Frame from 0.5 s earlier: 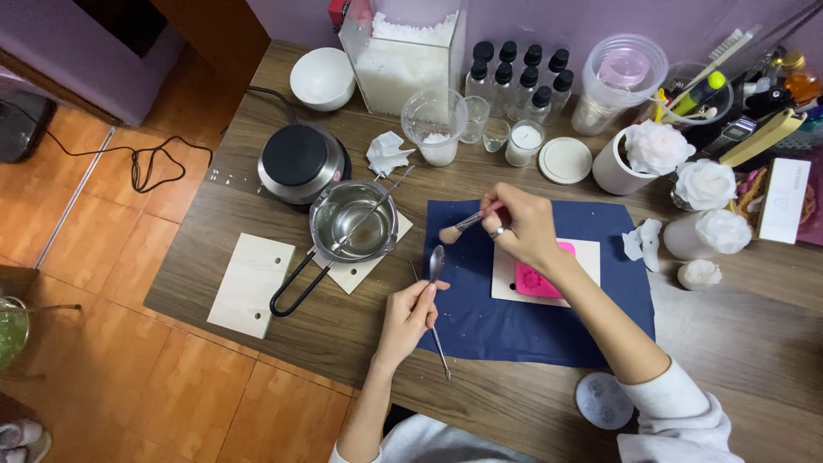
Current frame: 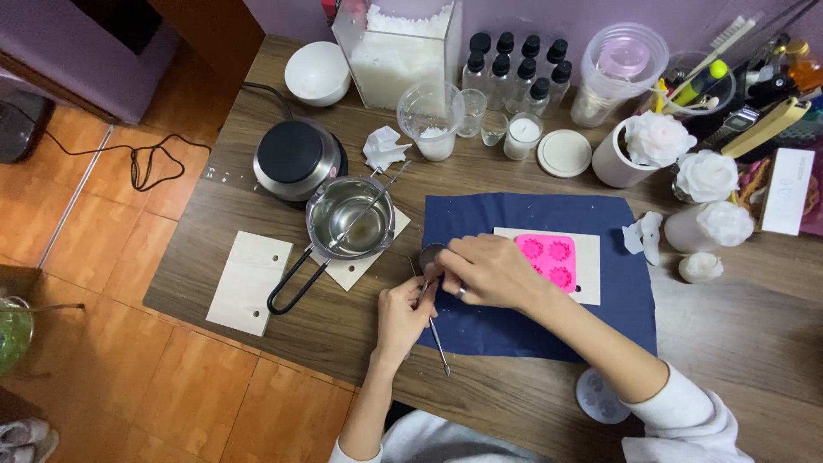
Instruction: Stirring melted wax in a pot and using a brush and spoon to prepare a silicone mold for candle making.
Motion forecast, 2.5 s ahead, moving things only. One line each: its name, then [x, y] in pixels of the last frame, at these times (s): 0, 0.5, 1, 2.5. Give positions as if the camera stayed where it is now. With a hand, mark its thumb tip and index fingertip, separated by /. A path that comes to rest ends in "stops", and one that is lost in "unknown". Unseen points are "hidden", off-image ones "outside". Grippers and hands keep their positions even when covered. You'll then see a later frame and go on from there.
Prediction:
small makeup brush: [437, 268] [454, 244] [445, 240] [445, 261]
right hand: [439, 271]/[450, 268] [460, 255]/[481, 257] [448, 253]/[460, 247] [451, 278]/[471, 275]

